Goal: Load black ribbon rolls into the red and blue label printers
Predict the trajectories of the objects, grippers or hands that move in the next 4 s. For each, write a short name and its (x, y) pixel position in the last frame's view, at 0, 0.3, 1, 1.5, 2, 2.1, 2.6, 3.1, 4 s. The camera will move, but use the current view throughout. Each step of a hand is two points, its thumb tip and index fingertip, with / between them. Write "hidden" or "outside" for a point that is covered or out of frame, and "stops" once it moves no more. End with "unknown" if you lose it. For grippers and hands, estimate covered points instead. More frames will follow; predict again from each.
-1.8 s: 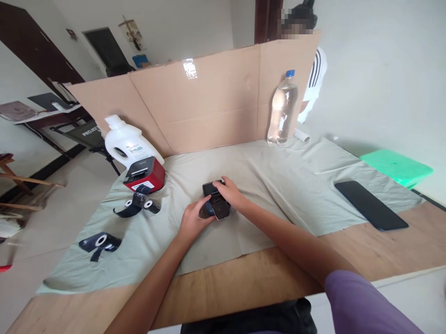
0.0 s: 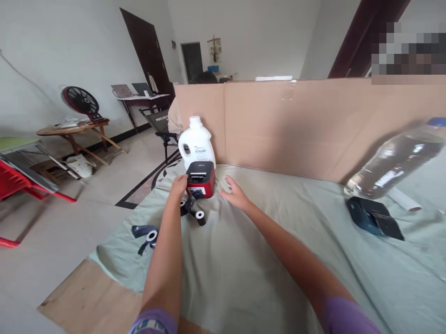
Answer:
red and black label printer: hidden (210, 177) (278, 228) (279, 230) (279, 230) (281, 231) (280, 234) (279, 233) (284, 234)
thin black ribbon roll: hidden hidden hidden hidden hidden hidden (283, 216) (283, 216) (275, 221)
right hand: (218, 192)/(224, 175) (207, 185)/(223, 165) (284, 260)/(311, 224) (286, 260)/(307, 226) (286, 260)/(309, 225) (286, 260)/(310, 225) (313, 227)/(296, 218) (284, 222)/(286, 230) (281, 228)/(277, 227)

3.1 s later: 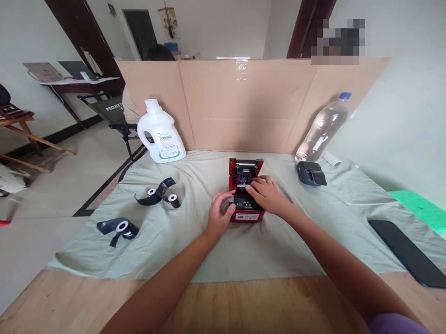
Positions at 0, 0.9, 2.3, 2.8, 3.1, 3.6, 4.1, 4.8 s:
red and black label printer: (246, 198) (247, 197) (240, 189) (246, 191) (246, 191) (243, 193) (248, 195) (247, 194)
thin black ribbon roll: (243, 180) (241, 189) (175, 172) stops
black ribbon roll with white core: (174, 200) (174, 200) (174, 200) (174, 200) (174, 200) (165, 195) (235, 192) (245, 195)
left hand: (233, 204)/(232, 196) (234, 204)/(233, 197) (226, 194)/(233, 191) (240, 205)/(237, 191) (241, 204)/(238, 192) (235, 203)/(236, 192) (232, 203)/(233, 193) (239, 214)/(244, 206)
right hand: (247, 186)/(250, 194) (247, 193)/(243, 193) (168, 166)/(165, 161) (156, 197)/(148, 193) (153, 192)/(148, 186) (167, 201)/(167, 199) (236, 189)/(231, 184) (249, 188)/(245, 190)

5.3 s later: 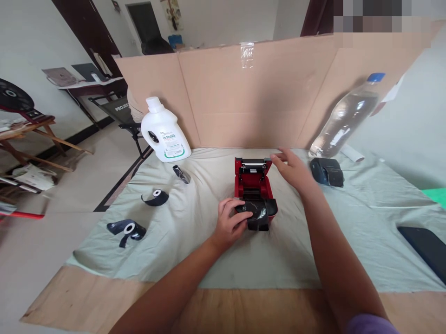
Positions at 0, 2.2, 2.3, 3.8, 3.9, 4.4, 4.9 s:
red and black label printer: (254, 197) (253, 197) (253, 197) (175, 166) stops
thin black ribbon roll: (180, 173) (176, 185) (177, 188) (178, 199) stops
left hand: (243, 217)/(252, 216) (180, 188)/(177, 180) (180, 191)/(177, 184) (158, 166)/(164, 162) (157, 166)/(161, 161) (266, 229)/(270, 212) (266, 233)/(271, 215)

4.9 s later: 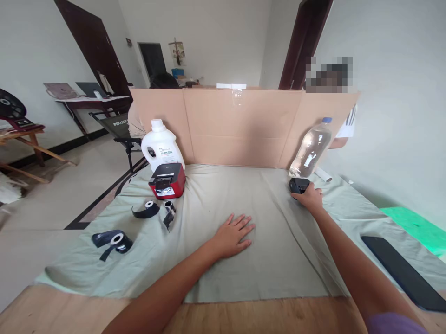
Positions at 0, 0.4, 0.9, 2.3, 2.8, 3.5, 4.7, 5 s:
dark blue label printer: (300, 186) (240, 207) (236, 216) stops
left hand: (252, 245)/(256, 228) (229, 215)/(229, 199) (227, 212)/(231, 202) (220, 222)/(231, 213) (223, 216)/(229, 204) (228, 214)/(227, 197) (234, 220)/(227, 199) (237, 225)/(228, 201)
right hand: (292, 195)/(311, 185) (236, 219)/(252, 194) (230, 229)/(247, 205) (242, 223)/(249, 205) (244, 221)/(251, 205) (244, 221)/(250, 205) (243, 221)/(248, 205) (242, 223)/(246, 206)

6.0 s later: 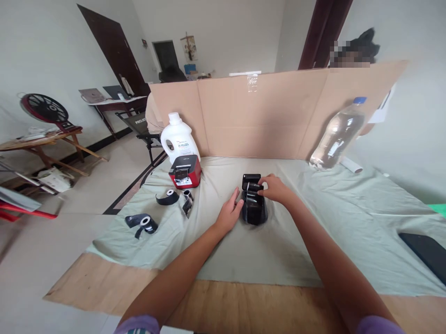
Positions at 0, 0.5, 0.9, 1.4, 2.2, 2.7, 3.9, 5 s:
thin black ribbon roll: (187, 199) (187, 199) (187, 199) (189, 195) (237, 202) (241, 196) (238, 199) (254, 195)
black ribbon roll with white end: (253, 190) (203, 211) (167, 216) (185, 216) stops
black ribbon spindle tube: hidden hidden hidden hidden (213, 193) (226, 192) hidden hidden
left hand: (241, 199)/(237, 187) (201, 209)/(195, 203) (171, 211)/(165, 207) (192, 198)/(186, 195) (235, 202)/(234, 206) (226, 197)/(227, 189) (235, 200)/(230, 187) (250, 216)/(253, 203)
right hand: (259, 192)/(257, 186) (224, 222)/(220, 211) (215, 258)/(207, 252) (214, 253)/(206, 244) (243, 198)/(239, 196) (248, 186)/(242, 187) (243, 200)/(235, 190) (261, 195)/(252, 191)

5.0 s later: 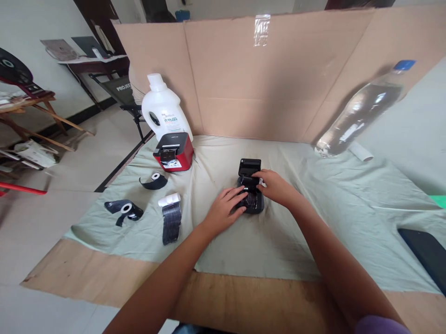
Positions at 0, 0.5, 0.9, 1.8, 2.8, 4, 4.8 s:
thin black ribbon roll: (251, 184) (233, 189) (223, 192) (209, 183) (216, 189) (226, 181) (248, 182)
left hand: (244, 207)/(249, 193) (235, 196)/(225, 176) (231, 194)/(221, 176) (205, 177)/(211, 180) (206, 194)/(215, 173) (237, 192)/(233, 184) (244, 203)/(253, 196)
right hand: (259, 185)/(249, 179) (243, 192)/(233, 180) (232, 202)/(222, 191) (218, 218)/(210, 210) (216, 223)/(209, 215) (235, 185)/(235, 171) (250, 182)/(243, 179)

